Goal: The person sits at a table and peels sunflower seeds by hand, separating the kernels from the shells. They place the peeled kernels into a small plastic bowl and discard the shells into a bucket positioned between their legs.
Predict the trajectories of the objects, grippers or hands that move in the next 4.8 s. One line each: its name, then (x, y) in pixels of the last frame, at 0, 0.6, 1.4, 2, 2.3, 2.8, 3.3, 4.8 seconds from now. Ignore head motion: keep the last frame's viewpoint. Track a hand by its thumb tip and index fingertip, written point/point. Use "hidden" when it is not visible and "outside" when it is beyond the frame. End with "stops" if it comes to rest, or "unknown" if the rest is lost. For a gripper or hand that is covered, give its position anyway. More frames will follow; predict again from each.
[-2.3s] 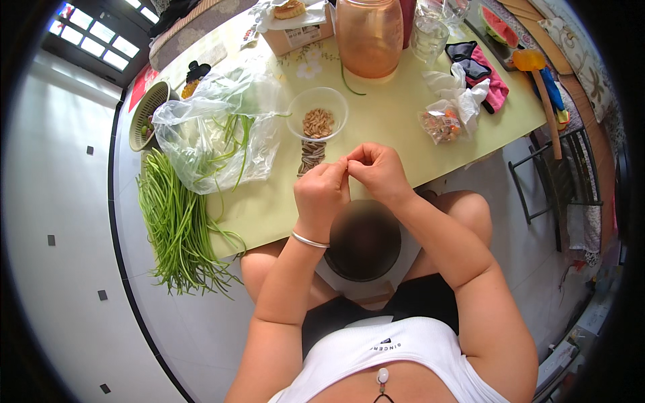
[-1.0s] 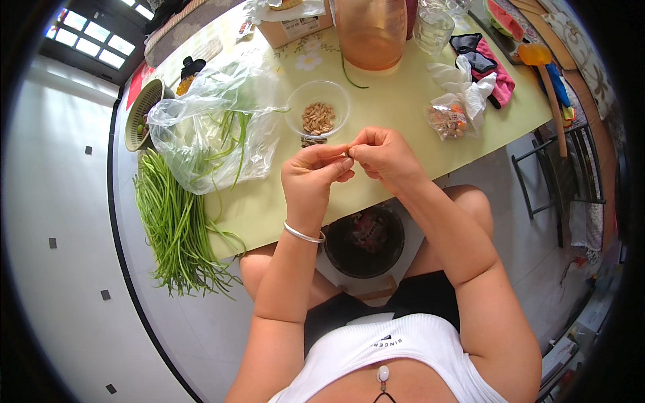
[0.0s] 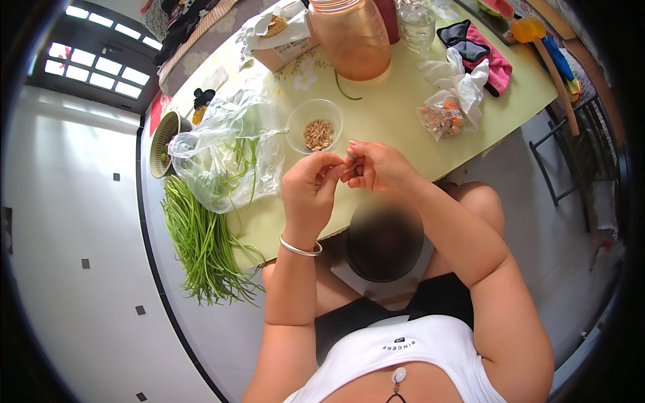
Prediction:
sunflower seed: hidden hidden hidden (330, 162) (335, 163) (345, 166) (341, 169) (337, 165)
left hand: (340, 168)/(338, 165) (304, 141)/(304, 136) (310, 169)/(310, 163) (329, 168)/(329, 160) (338, 165)/(340, 160) (345, 175)/(346, 165) (341, 175)/(337, 162) (334, 166)/(333, 160)
right hand: (352, 147)/(347, 160) (354, 145)/(346, 157) (338, 161)/(333, 159) (332, 168)/(336, 170) (341, 169)/(334, 168) (348, 169)/(347, 172) (348, 168)/(348, 170) (343, 170)/(339, 172)

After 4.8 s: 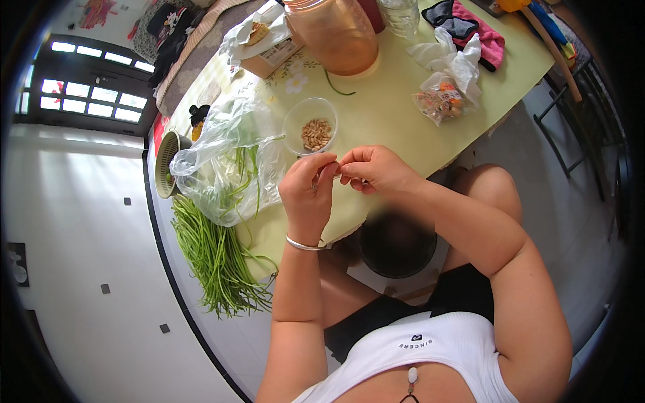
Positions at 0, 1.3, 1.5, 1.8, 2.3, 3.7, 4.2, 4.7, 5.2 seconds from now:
sunflower seed: hidden hidden hidden hidden hidden (325, 155) (341, 163) (342, 167) (337, 167)
handful of sunflower seed shells: hidden hidden hidden hidden (360, 169) (347, 162) hidden hidden hidden
left hand: (334, 165)/(332, 160) (335, 175)/(330, 161) (341, 172)/(336, 161) (321, 163)/(318, 156) (327, 160)/(325, 152) (325, 161)/(322, 155) (340, 166)/(339, 158) (343, 175)/(340, 163) (337, 172)/(331, 162)
right hand: (344, 169)/(341, 171) (344, 170)/(346, 172) (347, 168)/(347, 171) (352, 161)/(349, 161) (353, 154)/(342, 159) (342, 172)/(345, 179) (344, 163)/(344, 166) stops

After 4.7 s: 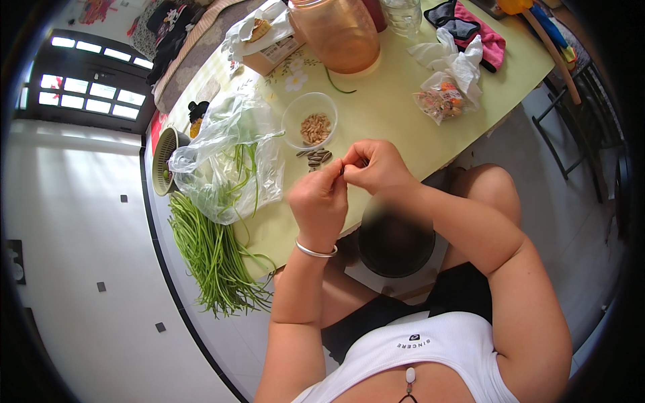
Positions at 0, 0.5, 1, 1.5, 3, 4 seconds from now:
left hand: (343, 173)/(341, 161) (338, 170)/(332, 160) (339, 170)/(339, 162) (288, 142)/(285, 130) (340, 165)/(340, 153) (346, 172)/(343, 157)
right hand: (346, 168)/(345, 170) (347, 164)/(347, 167) (349, 165)/(348, 168) (361, 146)/(349, 147) (345, 160)/(346, 162) (350, 164)/(352, 168)

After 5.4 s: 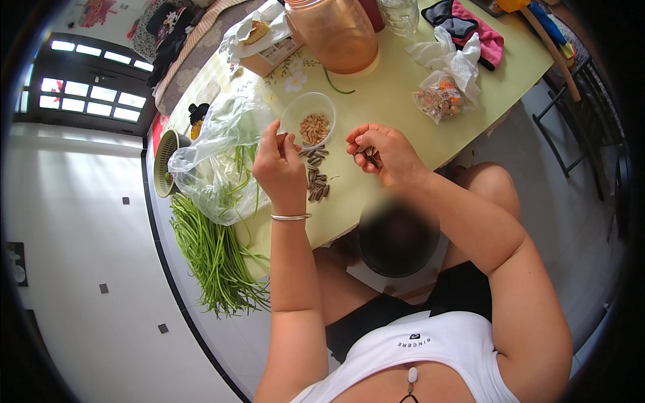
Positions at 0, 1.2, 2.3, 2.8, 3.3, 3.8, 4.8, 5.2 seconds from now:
sunflower seed: hidden (344, 151) (346, 157) (340, 156) (333, 156) (342, 164) hidden hidden
left hand: (287, 139)/(282, 122) (338, 151)/(339, 145) (343, 167)/(345, 155) (343, 163)/(336, 151) (331, 163)/(325, 144) (340, 169)/(338, 154) (320, 158)/(319, 152) (319, 159)/(317, 156)
right hand: (360, 140)/(353, 141) (349, 150)/(346, 152) (347, 161)/(348, 163) (346, 156)/(346, 159) (354, 150)/(345, 150) (349, 163)/(348, 165) (360, 149)/(353, 148) (353, 159)/(346, 160)

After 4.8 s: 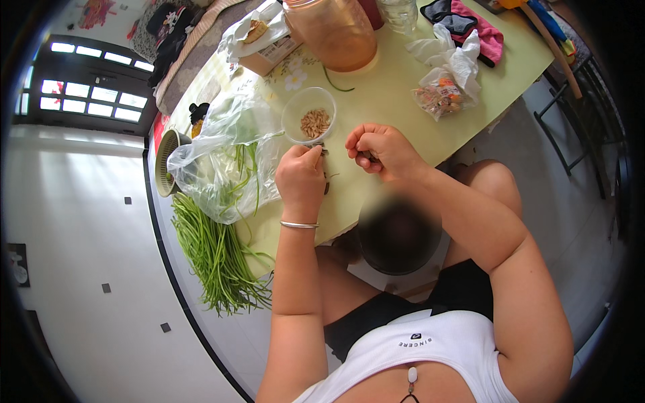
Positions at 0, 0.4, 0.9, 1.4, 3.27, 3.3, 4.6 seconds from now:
left hand: (319, 156)/(319, 150) (318, 157)/(316, 153) (315, 159)/(312, 156) (327, 159)/(325, 150) (326, 162)/(323, 157) (325, 162)/(322, 158) (319, 177)/(320, 172)
right hand: (359, 147)/(352, 145) (353, 156)/(346, 157) (353, 161)/(345, 162) (344, 159)/(342, 160) (350, 153)/(347, 153) (351, 152)/(346, 153) (351, 142)/(347, 151)

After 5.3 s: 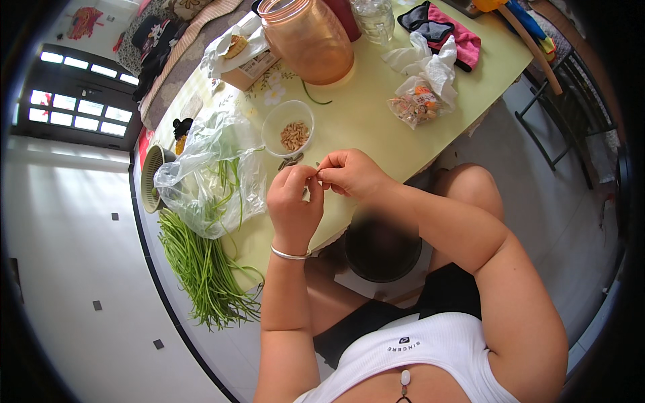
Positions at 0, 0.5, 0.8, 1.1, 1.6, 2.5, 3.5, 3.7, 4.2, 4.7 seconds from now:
handful of sunflower seed shells: (338, 170) (336, 171) (337, 173) (339, 175) (341, 178) (348, 159) (343, 162) (342, 162) hidden hidden
left hand: (313, 174)/(315, 166) (317, 179)/(317, 167) (316, 181)/(311, 170) (311, 179)/(306, 166) (311, 176)/(310, 169) (312, 160)/(313, 153) (317, 167)/(317, 159) (321, 171)/(322, 163) (319, 176)/(313, 166) (319, 177)/(314, 166)
right hand: (320, 176)/(319, 179) (321, 176)/(323, 176) (322, 175)/(323, 178) (321, 175)/(321, 178) (327, 165)/(319, 168) (341, 138)/(332, 150) (326, 163)/(325, 167) (324, 167)/(324, 167) (326, 170)/(327, 173) (322, 169)/(326, 172)

